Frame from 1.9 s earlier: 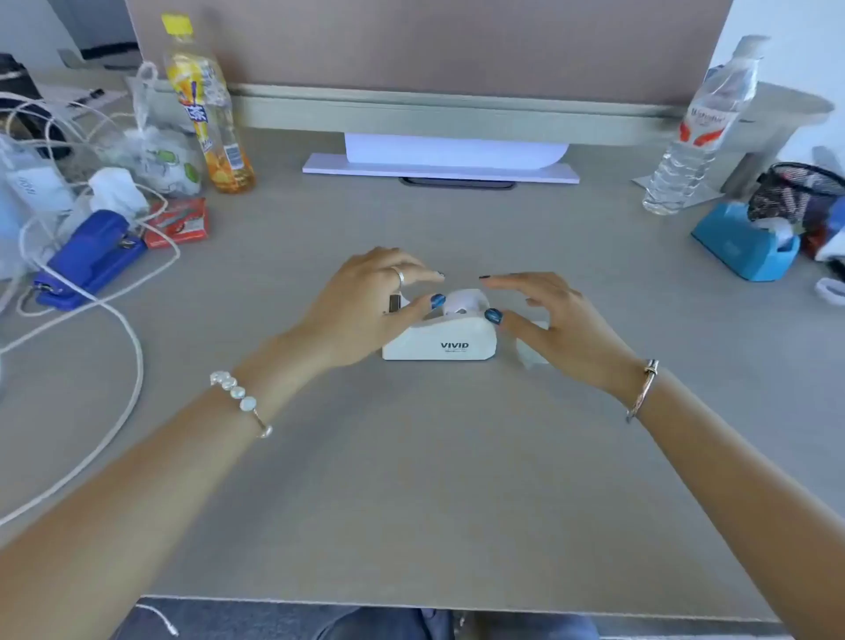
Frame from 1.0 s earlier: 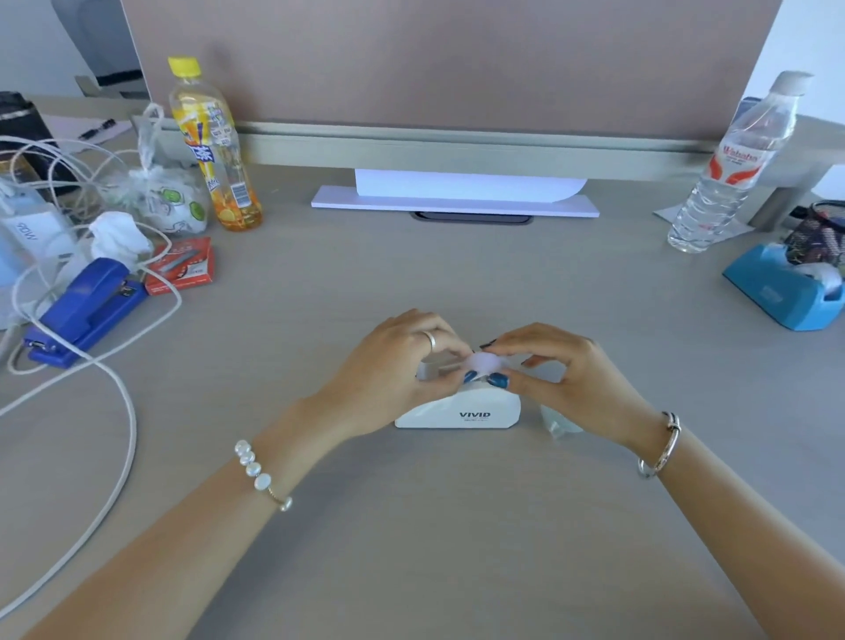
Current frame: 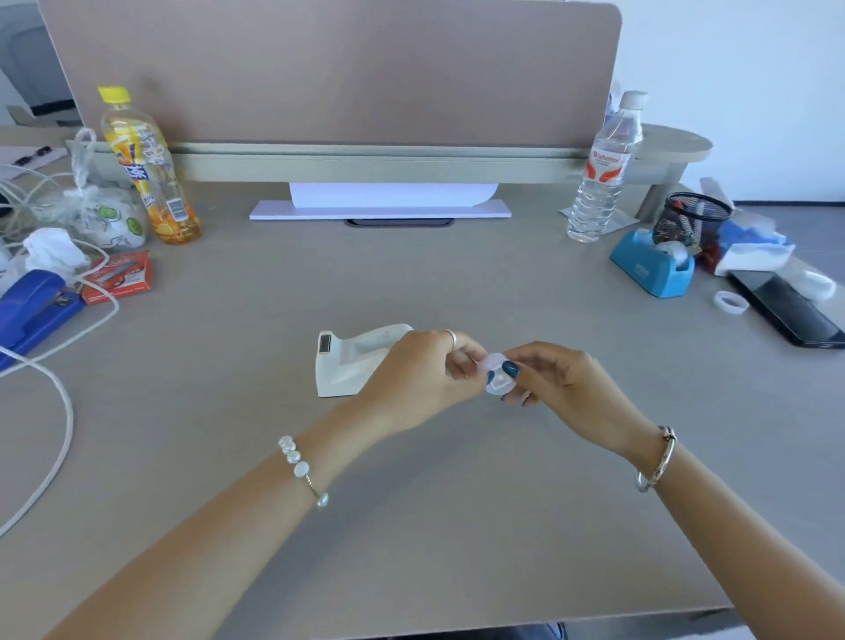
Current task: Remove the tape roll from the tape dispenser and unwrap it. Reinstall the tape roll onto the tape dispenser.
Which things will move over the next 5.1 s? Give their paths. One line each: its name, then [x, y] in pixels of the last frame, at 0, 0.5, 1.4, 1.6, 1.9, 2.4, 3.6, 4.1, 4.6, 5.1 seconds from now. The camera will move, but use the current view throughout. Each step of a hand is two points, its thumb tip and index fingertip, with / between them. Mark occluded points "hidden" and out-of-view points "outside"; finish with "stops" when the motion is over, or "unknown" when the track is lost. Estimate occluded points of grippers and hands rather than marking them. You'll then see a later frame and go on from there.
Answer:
empty white tape core ring: [498, 373] [509, 403] [519, 327] [515, 332] [515, 327] [492, 325] stops
small white plastic spindle: [499, 380] [506, 404] [505, 388] [505, 388] [505, 388] [501, 356] [465, 359] [466, 360] [468, 377] [470, 376]
left hand: [501, 363]/[493, 370] [505, 395]/[495, 398] [480, 336]/[482, 310] [473, 349]/[472, 312] [472, 354]/[464, 317] [467, 383]/[460, 327] [460, 393]/[446, 338] [461, 390]/[448, 341] [478, 402]/[460, 367] [479, 402]/[458, 371]
right hand: [508, 365]/[496, 367] [509, 399]/[505, 398] [525, 320]/[526, 336] [521, 325]/[526, 344] [519, 332]/[520, 327] [495, 372]/[492, 349] [470, 365]/[463, 356] [470, 369]/[461, 353] [476, 388]/[464, 372] [474, 382]/[462, 374]

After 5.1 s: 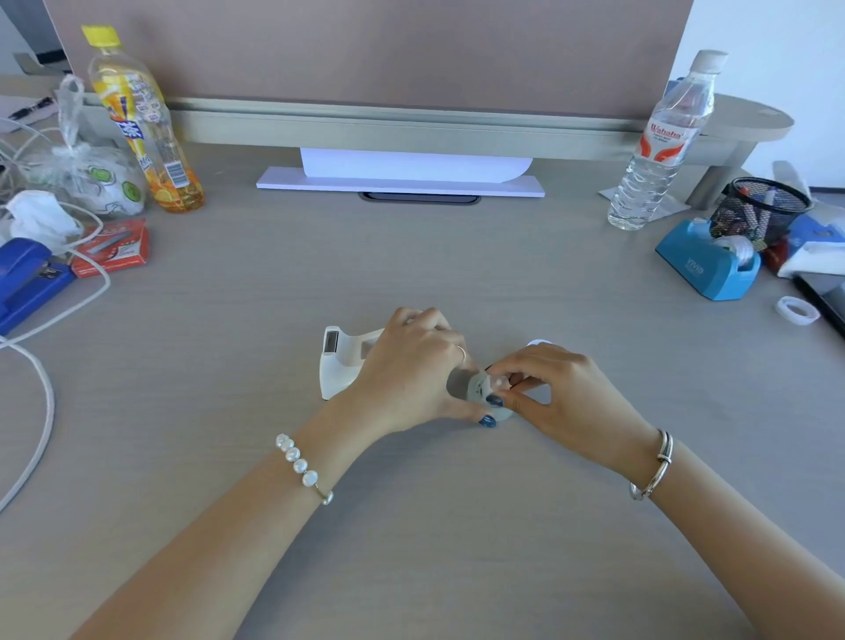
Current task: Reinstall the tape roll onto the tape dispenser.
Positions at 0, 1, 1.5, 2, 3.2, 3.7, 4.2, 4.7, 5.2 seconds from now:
small white plastic spindle: [495, 387] [501, 372] [466, 355] [441, 341] [470, 348] [482, 351] [498, 383] [513, 414] [512, 411]
clear tape roll: [488, 395] [498, 371] [466, 353] [444, 339] [476, 340] [487, 344] [490, 355] [507, 416] [512, 413]
left hand: [505, 421]/[481, 378] [499, 394]/[489, 344] [466, 365]/[450, 325] [435, 359]/[432, 304] [455, 343]/[463, 331] [462, 343]/[470, 341] [479, 357]/[481, 347] [515, 432]/[491, 392] [518, 438]/[496, 390]
right hand: [500, 393]/[486, 384] [501, 371]/[492, 342] [463, 358]/[455, 333] [438, 342]/[432, 315] [469, 340]/[475, 321] [488, 349]/[480, 326] [489, 363]/[483, 335] [528, 425]/[510, 413] [525, 415]/[514, 408]

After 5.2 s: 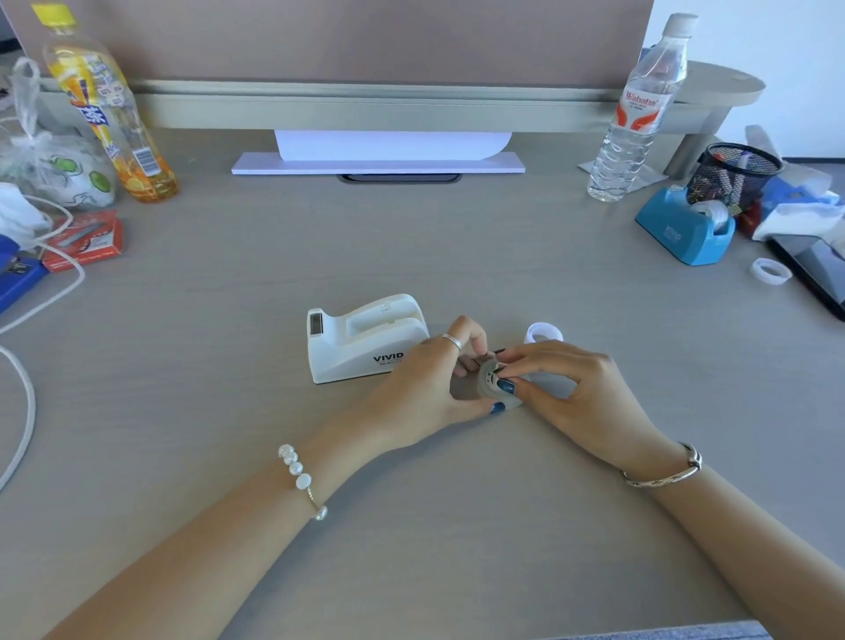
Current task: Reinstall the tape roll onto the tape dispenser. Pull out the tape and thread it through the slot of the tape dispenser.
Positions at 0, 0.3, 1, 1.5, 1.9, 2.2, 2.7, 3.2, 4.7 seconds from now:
small white plastic spindle: [499, 379] [494, 377] [382, 284] [386, 303] [388, 318] [391, 319] [384, 320] stops
clear tape roll: [499, 381] [491, 379] [381, 274] [384, 294] [385, 308] stops
left hand: [505, 405]/[482, 359] [516, 401]/[501, 353] [366, 280]/[384, 264] [371, 297]/[381, 286] [374, 321]/[380, 297] [379, 319]/[385, 298] [357, 310]/[361, 296] [354, 290]/[372, 294] [363, 325]/[365, 311]
right hand: [511, 382]/[501, 376] [511, 386]/[500, 371] [389, 281]/[371, 262] [392, 299]/[376, 280] [392, 306]/[369, 292] [395, 307]/[373, 298] [401, 306]/[385, 288] [417, 316]/[401, 284] [401, 316]/[403, 311]

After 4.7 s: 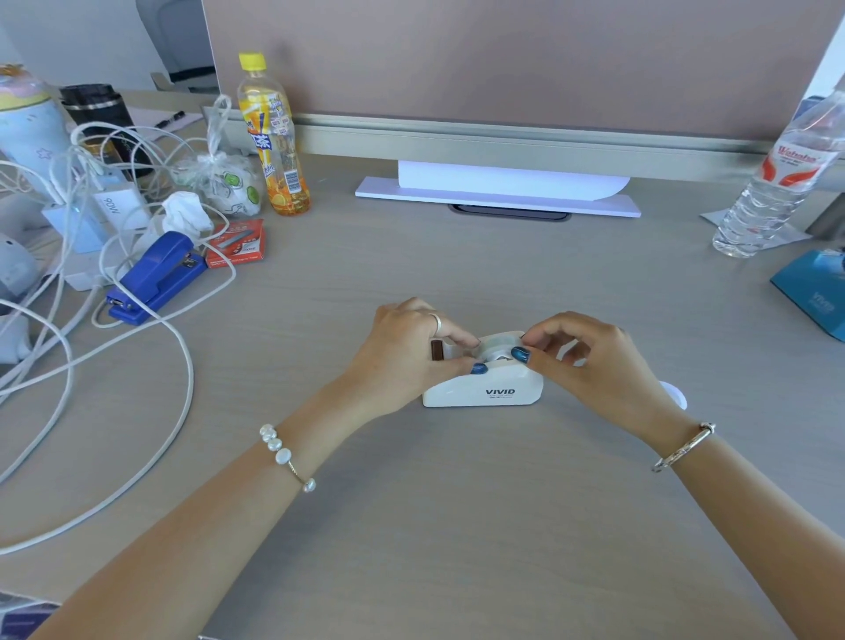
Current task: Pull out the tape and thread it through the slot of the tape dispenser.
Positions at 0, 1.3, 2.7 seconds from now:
left hand: [483, 358]/[485, 344] [414, 340]/[416, 349] [435, 348]/[447, 331]
right hand: [520, 354]/[522, 350] [521, 355]/[515, 347] [508, 385]/[513, 332]

